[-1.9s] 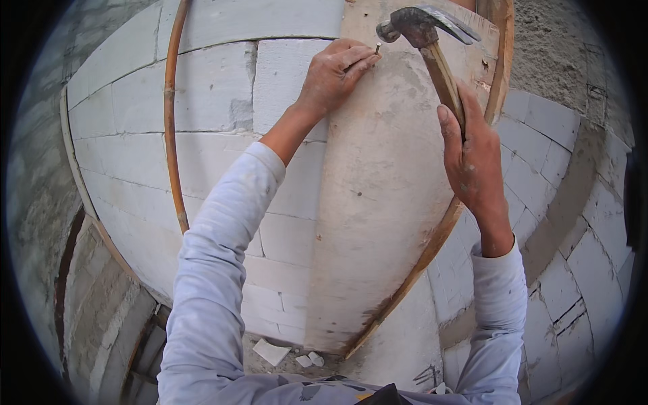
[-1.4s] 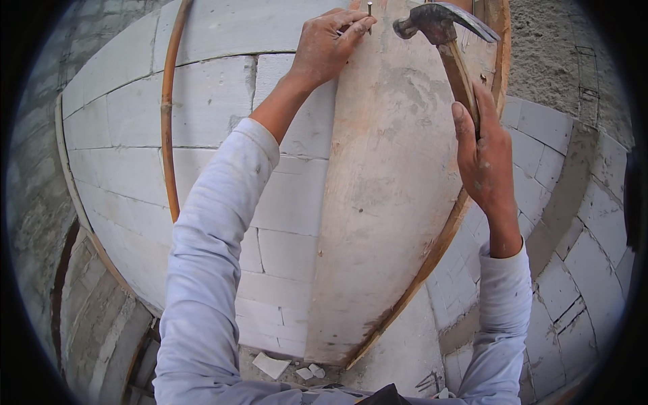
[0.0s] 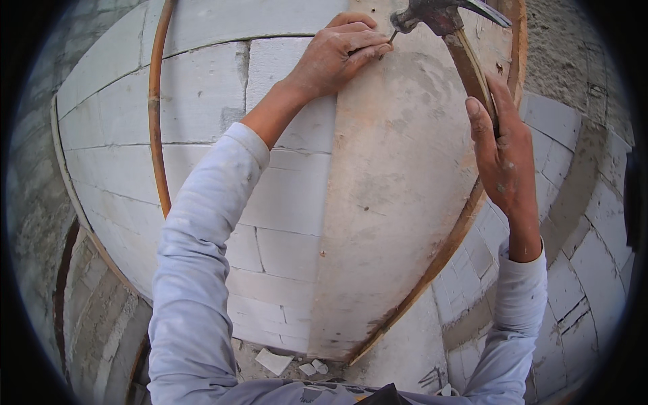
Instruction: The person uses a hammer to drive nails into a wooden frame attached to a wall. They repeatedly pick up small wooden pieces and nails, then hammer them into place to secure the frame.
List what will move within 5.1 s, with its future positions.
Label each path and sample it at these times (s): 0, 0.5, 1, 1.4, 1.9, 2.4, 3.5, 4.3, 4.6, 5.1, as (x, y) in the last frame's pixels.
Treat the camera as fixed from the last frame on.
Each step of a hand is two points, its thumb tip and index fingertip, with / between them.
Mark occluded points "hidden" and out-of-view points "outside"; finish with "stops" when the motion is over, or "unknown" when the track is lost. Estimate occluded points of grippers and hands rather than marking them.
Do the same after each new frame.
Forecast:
claw hammer with wooden handle: (467, 61) (459, 56) (451, 50) (436, 44) (449, 33) (424, 46) (442, 31) (468, 41) (479, 43) (494, 61)
metal nail: (392, 38) (375, 24) (359, 22) (358, 28) (355, 27) (348, 36) stops
left hand: (383, 51)/(387, 43) (368, 17)/(368, 28) (350, 33)/(356, 26) (352, 38)/(356, 33) (355, 38)/(361, 31) outside outside outside outside outside
right hand: (473, 100)/(479, 75) (465, 93)/(468, 66) (458, 88)/(463, 60) (443, 78)/(449, 49) (444, 73)/(453, 45) (436, 89)/(444, 59) (439, 79)/(450, 45) (453, 87)/(470, 54) (461, 87)/(477, 55) (472, 99)/(486, 71)

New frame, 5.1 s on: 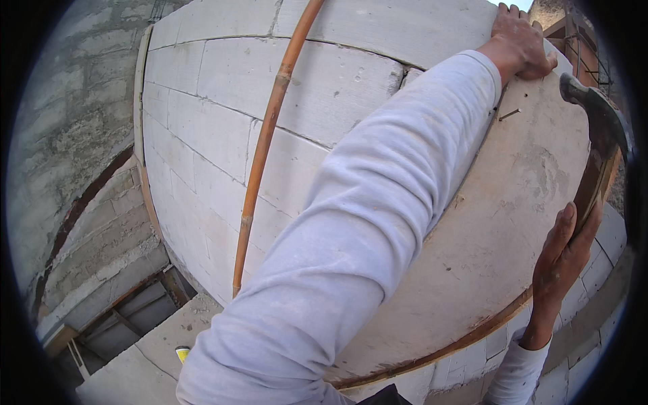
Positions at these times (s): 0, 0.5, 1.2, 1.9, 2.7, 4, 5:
claw hammer with wooden handle: (594, 180) (560, 166) (568, 171) (602, 200) (578, 194) (542, 175) (585, 197)
right hand: (570, 207)/(585, 184) (551, 199)/(570, 178) (550, 203)/(563, 187) (567, 206)/(582, 189) (546, 210)/(560, 191) (535, 203)/(545, 188) (561, 203)/(566, 198)

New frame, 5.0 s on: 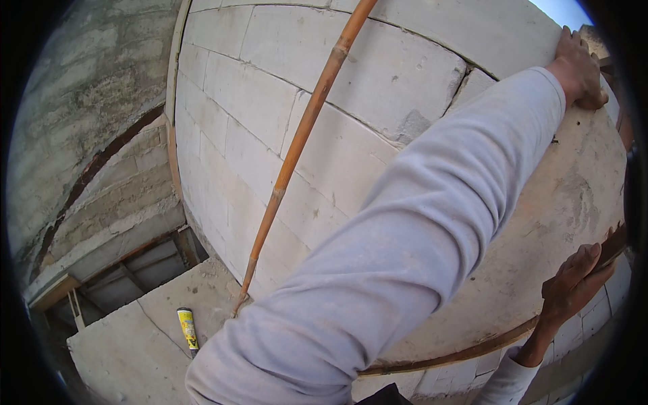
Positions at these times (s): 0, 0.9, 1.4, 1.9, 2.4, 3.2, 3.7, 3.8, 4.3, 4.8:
claw hammer with wooden handle: (613, 246) (603, 234) (570, 206) (585, 205) (589, 209) (558, 280) (537, 354) (532, 360) (508, 377) (506, 383)
left hand: (601, 95)/(591, 56) (605, 92)/(590, 64) (604, 92)/(586, 65) (603, 86)/(584, 57) (604, 89)/(586, 60) (602, 89)/(586, 63) (608, 106)/(599, 68) (606, 104)/(596, 67) (623, 163)/(620, 150) (623, 158)/(620, 149)
right hand: (592, 245)/(596, 242) (581, 239)/(594, 233) (560, 239)/(571, 227) (568, 231)/(578, 221) (569, 227)/(579, 218) (543, 296)/(555, 281) (523, 364)/(524, 350) (520, 370)/(520, 355) (494, 386)/(498, 375) (492, 393)/(492, 383)

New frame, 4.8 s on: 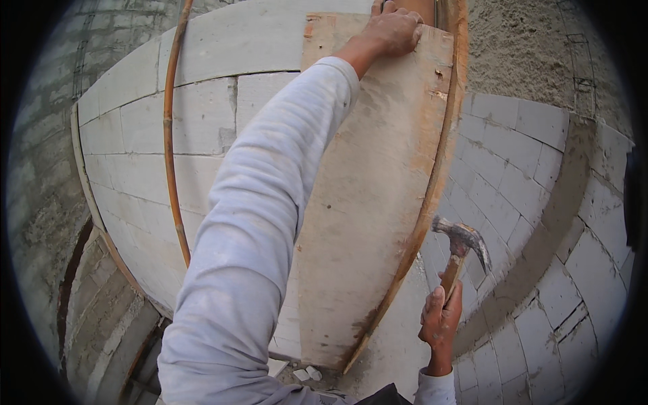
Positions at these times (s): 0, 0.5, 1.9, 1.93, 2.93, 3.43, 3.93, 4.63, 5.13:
claw hammer with wooden handle: (452, 272) (461, 280) (511, 325) (510, 327) (479, 261) (457, 240) (456, 241) (459, 236) (436, 245)
left hand: (418, 28)/(415, 24) (427, 30)/(419, 24) (457, 152)/(445, 123) (445, 171)/(436, 145) (428, 234)/(421, 214) (413, 264)/(399, 249) (402, 285)/(387, 280) (412, 267)/(397, 258) (424, 235)/(406, 234)
right hand: (441, 288)/(439, 281) (451, 293)/(448, 285) (500, 330)/(502, 323) (499, 331)/(502, 324) (468, 270)/(469, 266) (450, 248)/(448, 248) (450, 249)/(448, 250) (452, 242)/(450, 245) (432, 248)/(430, 252)

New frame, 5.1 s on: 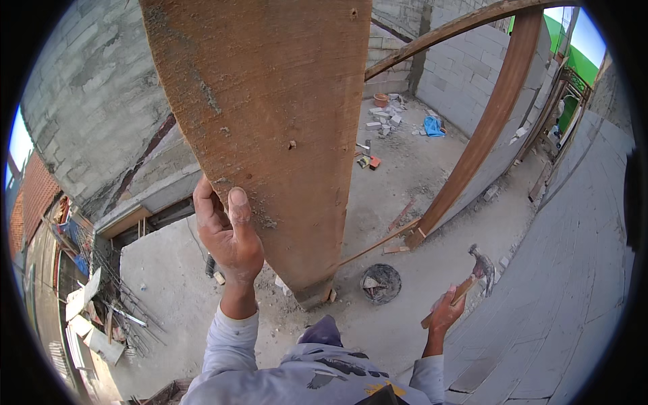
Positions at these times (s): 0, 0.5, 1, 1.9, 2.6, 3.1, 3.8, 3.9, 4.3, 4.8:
claw hammer with wooden handle: (463, 289) (414, 267) hidden hidden (409, 275) (432, 278) (434, 304) (443, 305) (479, 276) (531, 235)
left hand: (237, 190)/(224, 167) (178, 211)/(175, 194) (155, 213)/(143, 191) (121, 217)/(114, 200) (107, 254)/(99, 255) (230, 314)/(218, 313) (328, 345)/(329, 345) (326, 332)/(329, 333) (350, 265)/(352, 270) (457, 247)/(455, 247)
right hand: (453, 287)/(448, 288) (408, 261)/(407, 262) (350, 248)/(352, 246) (389, 261)/(391, 261) (412, 278)/(414, 282) (432, 283)/(435, 288) (435, 309)/(437, 312) (441, 309)/(444, 312) (478, 276)/(478, 282) (530, 227)/(527, 231)

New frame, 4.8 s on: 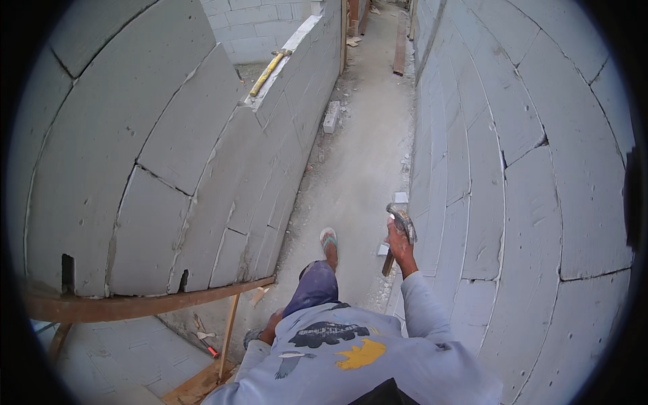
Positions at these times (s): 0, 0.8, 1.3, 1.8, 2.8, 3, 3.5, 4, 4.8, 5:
claw hammer with wooden handle: (397, 235) (415, 83) (414, 46) (397, 50) (356, 52) (364, 48) (375, 21) (384, 20) (368, 18) (372, 35)
notched scrap of plywood: (353, 42) (353, 42) (353, 42) (353, 42) (353, 48) (362, 44) (369, 16) (376, 12) (396, 24) (404, 51)
left hand: (286, 315)/(288, 309) (319, 98)/(317, 104) (343, 92)/(340, 96) (348, 31)/(347, 36) (390, 40)/(392, 44) (385, 42)/(385, 47) (366, 23)/(369, 25) (380, 24)/(375, 27) (413, 45)/(403, 54) (413, 62)/(407, 73)
right hand: (389, 223)/(389, 226) (417, 173)/(420, 179) (410, 42)/(411, 44) (390, 47)/(391, 49) (353, 52)/(350, 52) (363, 49)/(362, 48) (377, 22)/(373, 23) (387, 19)/(381, 21) (372, 19)/(368, 26) (382, 37)/(377, 43)

